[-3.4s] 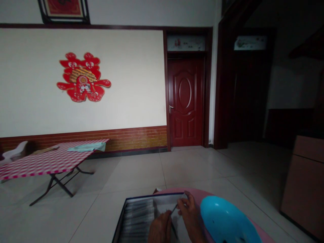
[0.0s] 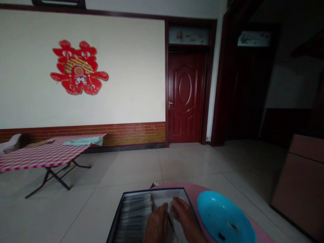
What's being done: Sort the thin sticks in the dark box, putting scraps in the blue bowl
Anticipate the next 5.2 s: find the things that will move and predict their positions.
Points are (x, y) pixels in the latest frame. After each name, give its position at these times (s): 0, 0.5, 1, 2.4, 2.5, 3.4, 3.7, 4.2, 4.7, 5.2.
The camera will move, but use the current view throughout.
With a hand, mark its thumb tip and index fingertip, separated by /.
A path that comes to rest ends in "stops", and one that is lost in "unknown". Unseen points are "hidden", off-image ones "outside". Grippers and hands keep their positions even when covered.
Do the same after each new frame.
right hand: (174, 201)/(173, 200) (171, 204)/(170, 201) (182, 196)/(180, 193) (196, 205)/(195, 209) (183, 200)/(181, 204) (170, 205)/(169, 210) (170, 207)/(168, 209) (171, 210)/(168, 209) (171, 213)/(166, 210) (170, 207)/(171, 217)

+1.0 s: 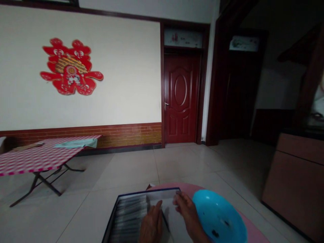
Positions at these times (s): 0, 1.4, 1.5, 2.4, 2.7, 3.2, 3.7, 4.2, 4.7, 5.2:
left hand: (157, 213)/(162, 202) (159, 212)/(163, 206) (158, 212)/(163, 207) (160, 215)/(165, 210) (159, 216)/(164, 209) (157, 215)/(162, 208) (157, 215)/(162, 208) (159, 216)/(163, 211) (158, 217)/(163, 211) (160, 219)/(165, 217)
right hand: (176, 194)/(174, 192) (190, 203)/(188, 207) (176, 199)/(175, 203) (165, 205)/(163, 209) (164, 206)/(163, 209) (165, 209)/(162, 208) (165, 213)/(160, 210) (164, 207)/(165, 217) (166, 209)/(166, 215) (165, 206)/(165, 220)

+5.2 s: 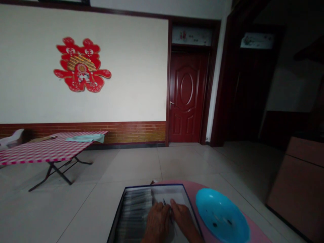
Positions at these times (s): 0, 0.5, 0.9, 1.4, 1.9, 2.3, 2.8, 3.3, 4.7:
translucent pen tube: hidden hidden hidden (170, 201) (153, 195) hidden hidden hidden (172, 207)
left hand: (165, 213)/(170, 211) (165, 213)/(169, 209) (165, 213)/(169, 212) (165, 205)/(167, 202) (157, 193)/(158, 193) (167, 207)/(171, 201) (167, 209)/(171, 204) (168, 210)/(172, 206) (169, 211)/(174, 208)
right hand: (170, 201)/(170, 214) (171, 204)/(171, 214) (171, 205)/(170, 215) (175, 198)/(173, 209) (166, 204)/(164, 223) (208, 211)/(203, 211) (222, 216)/(216, 215) (218, 217)/(217, 217) (178, 202)/(177, 199)

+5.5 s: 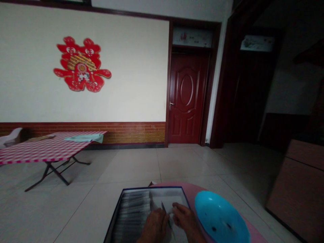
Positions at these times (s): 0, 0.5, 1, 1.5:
translucent pen tube: (170, 213) (170, 211) (151, 199) hidden
left hand: (166, 216)/(165, 219) (165, 214)/(167, 217) (156, 210)/(159, 212) (135, 224)/(138, 228)

